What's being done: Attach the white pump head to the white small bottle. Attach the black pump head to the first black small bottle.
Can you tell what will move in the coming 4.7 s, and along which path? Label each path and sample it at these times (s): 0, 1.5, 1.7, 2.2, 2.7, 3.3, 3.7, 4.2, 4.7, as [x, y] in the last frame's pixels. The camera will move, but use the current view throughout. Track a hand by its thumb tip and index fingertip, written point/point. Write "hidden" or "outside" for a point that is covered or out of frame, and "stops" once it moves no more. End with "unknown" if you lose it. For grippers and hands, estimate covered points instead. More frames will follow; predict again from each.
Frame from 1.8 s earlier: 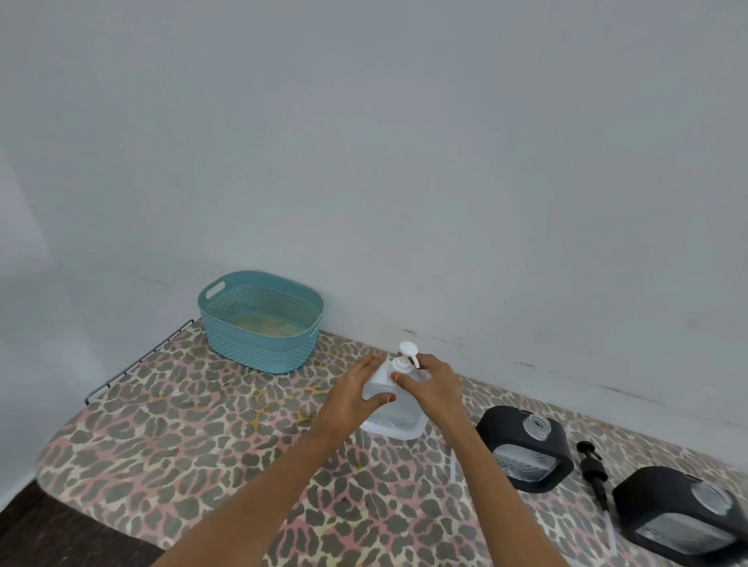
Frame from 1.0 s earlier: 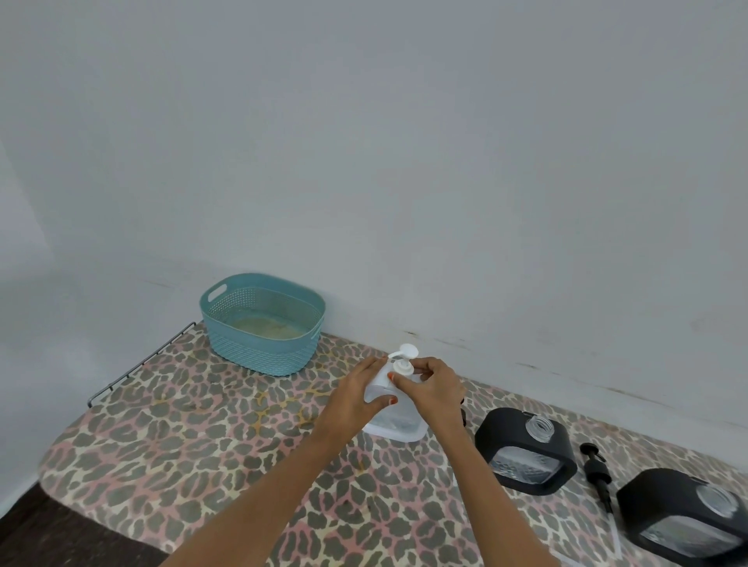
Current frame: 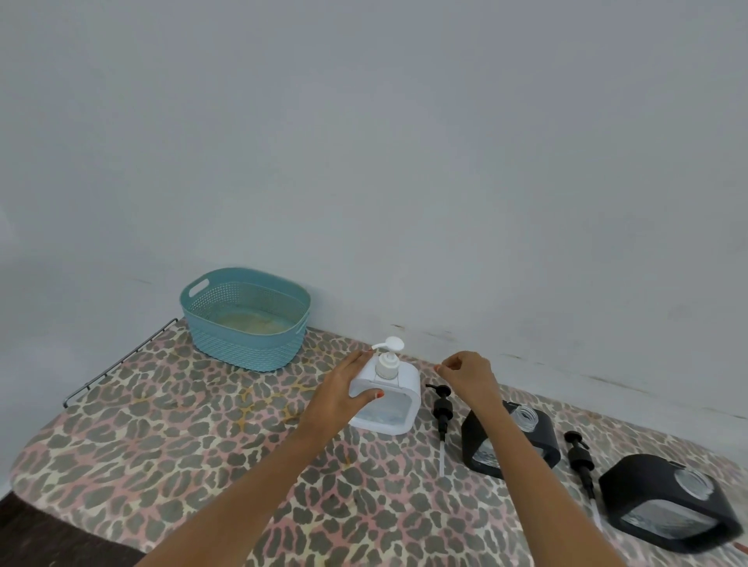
black pump head: [442, 409] [545, 342] [580, 339] [582, 363] [545, 395] [537, 405] stops
left hand: [381, 386]/[371, 345] [450, 371]/[445, 330] [494, 411]/[494, 371] [508, 434]/[498, 392] stops
right hand: [438, 365]/[443, 378] [517, 331]/[527, 344] [551, 325]/[558, 329] [549, 357]/[558, 350] [519, 396]/[529, 390] [508, 410]/[524, 400] [516, 416]/[525, 399] [520, 420]/[526, 392] [518, 422]/[522, 400]

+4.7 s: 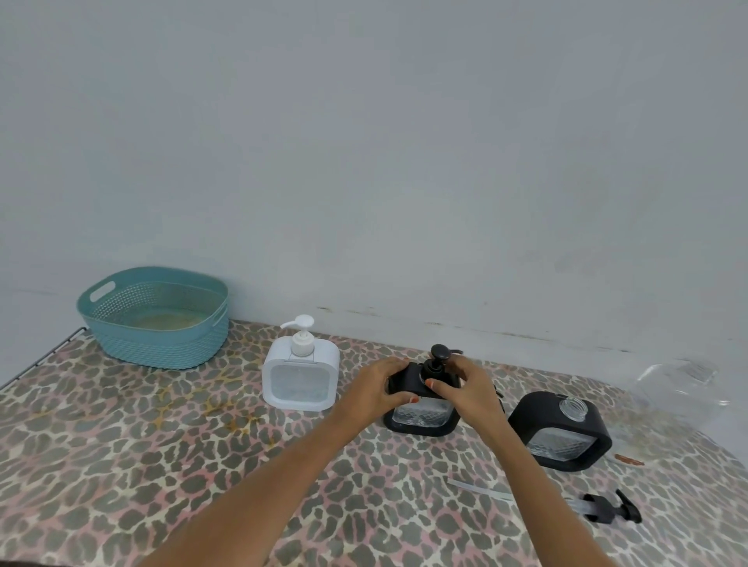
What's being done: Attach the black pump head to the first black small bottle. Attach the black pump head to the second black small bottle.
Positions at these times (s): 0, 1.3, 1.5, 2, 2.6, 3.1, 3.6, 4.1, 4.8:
small black bottle: [422, 401] [422, 402] [421, 402] [422, 402] [421, 402] [424, 402] [427, 400] [425, 399] [438, 405]
black pump head: [496, 406] [496, 406] [496, 406] [496, 406] [496, 406] [496, 409] [496, 412] [485, 388] [605, 335]
left hand: [416, 393]/[407, 357] [416, 392]/[407, 356] [416, 393]/[409, 356] [415, 394]/[407, 357] [415, 394]/[407, 358] [414, 394]/[409, 359] [414, 393]/[407, 359] [416, 393]/[410, 358] [498, 364]/[497, 338]
right hand: [427, 379]/[431, 359] [424, 374]/[432, 357] [425, 376]/[431, 364] [421, 374]/[430, 366] [420, 374]/[425, 364] [433, 377]/[439, 362] [496, 383]/[500, 382] [496, 394]/[491, 396] [585, 331]/[597, 327]

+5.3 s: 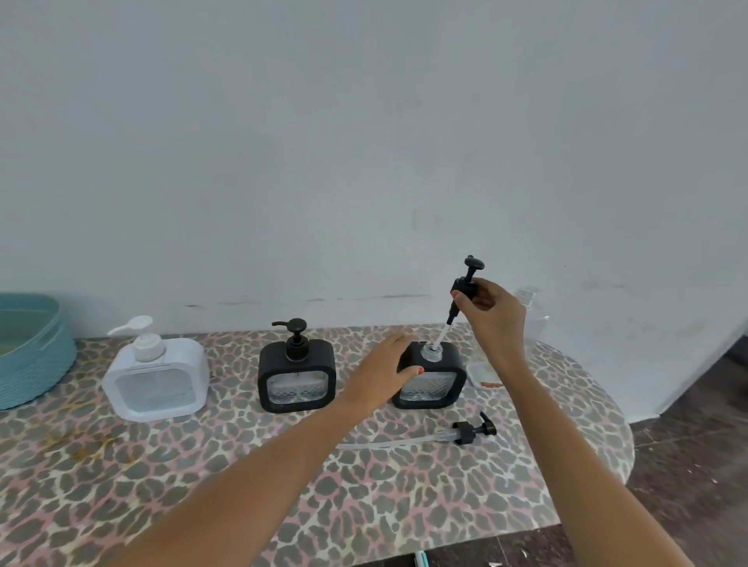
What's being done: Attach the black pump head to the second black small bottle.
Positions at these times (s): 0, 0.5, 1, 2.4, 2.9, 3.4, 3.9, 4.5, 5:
black pump head: [464, 286] [437, 317] [436, 336] stops
left hand: [421, 363]/[412, 328] [421, 366]/[410, 339] [421, 367]/[411, 340] [421, 368]/[413, 341] [421, 368]/[411, 339] [421, 368]/[411, 339] [422, 367]/[411, 340] [423, 366]/[412, 338] [421, 366]/[416, 344]
right hand: [456, 290]/[462, 278] [429, 327]/[439, 309] [426, 353]/[441, 339] [428, 352]/[431, 338] [426, 353]/[430, 339] [424, 352]/[435, 338] [425, 353]/[433, 336] [422, 349]/[437, 343] [420, 346]/[438, 349]

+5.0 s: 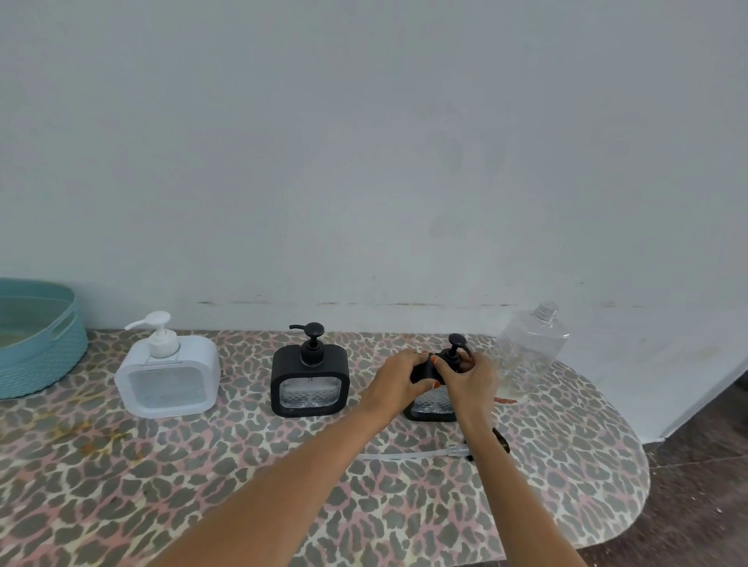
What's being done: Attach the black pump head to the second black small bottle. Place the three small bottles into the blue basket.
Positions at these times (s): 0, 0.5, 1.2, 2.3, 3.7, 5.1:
small white bottle: [168, 379] [168, 379] [168, 379] [152, 364] outside outside
white pump head: [160, 332] [160, 332] [160, 332] [148, 312] outside outside
left hand: [437, 379]/[432, 355] [402, 359]/[403, 325] [110, 315]/[125, 289] [119, 353]/[109, 317] outside [135, 309]/[128, 279]
right hand: [435, 357]/[454, 361] [430, 359]/[441, 365] [200, 349]/[206, 340] [157, 353]/[170, 311] outside [191, 272]/[194, 264]

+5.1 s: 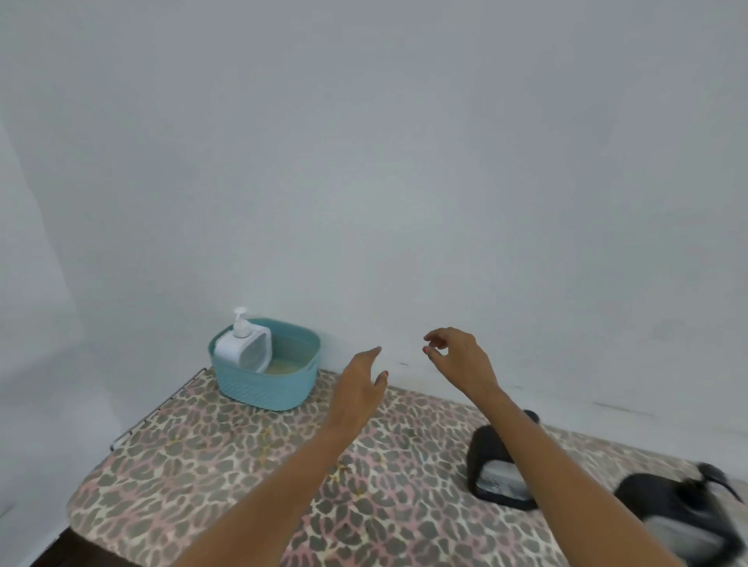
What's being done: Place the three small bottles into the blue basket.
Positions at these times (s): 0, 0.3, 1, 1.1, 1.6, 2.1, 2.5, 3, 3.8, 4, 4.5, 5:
small black bottle: [498, 469] [498, 469] [515, 471] [514, 470] [436, 389] [315, 335] [282, 340] [274, 353] [277, 357] [276, 356] [263, 355] [263, 355]
black pump head: [531, 417] [531, 417] [519, 428] [520, 427] [446, 348] [317, 297] [279, 304] [268, 324] [264, 329] stops
left hand: [385, 367]/[379, 342] [475, 416]/[465, 392] [497, 461]/[491, 422] [497, 458]/[492, 420] [428, 387]/[409, 348] [306, 333]/[290, 312] [274, 338]/[258, 322] [268, 355]/[246, 346] [261, 361]/[247, 355] [261, 358]/[246, 359] [345, 361]/[339, 350] [535, 436]/[528, 420]
right hand: [426, 344]/[425, 337] [532, 376]/[524, 371] [533, 480]/[533, 436] [534, 479]/[532, 434] [467, 391]/[453, 354] [347, 319]/[346, 322] [310, 319]/[304, 319] [295, 335]/[292, 331] [292, 351]/[283, 337] [306, 345]/[300, 327] [390, 364]/[381, 360] [585, 438]/[574, 430]

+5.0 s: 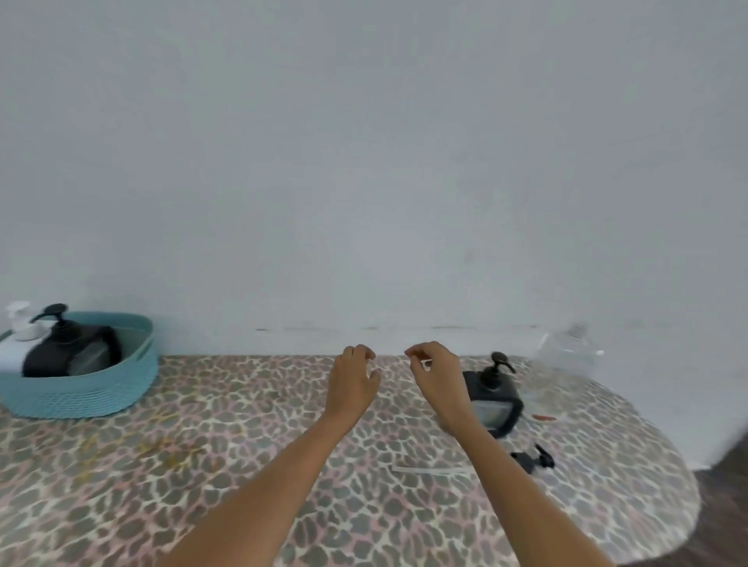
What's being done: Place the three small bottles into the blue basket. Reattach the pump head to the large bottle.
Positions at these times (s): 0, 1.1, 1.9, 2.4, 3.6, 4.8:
small black bottle: [490, 404] [468, 393] [239, 302] [101, 308] [92, 345] [100, 352]
black pump head: [494, 369] [473, 356] [239, 257] [96, 263] [86, 321] [95, 325]
left hand: [376, 365]/[371, 353] [453, 391]/[446, 365] [235, 303]/[219, 286] [109, 312]/[83, 297] [106, 354]/[70, 351] [378, 350]/[367, 322]
right hand: [414, 355]/[406, 351] [497, 394]/[495, 394] [285, 290]/[280, 285] [164, 288]/[159, 289] [153, 329]/[147, 326] [411, 350]/[415, 331]

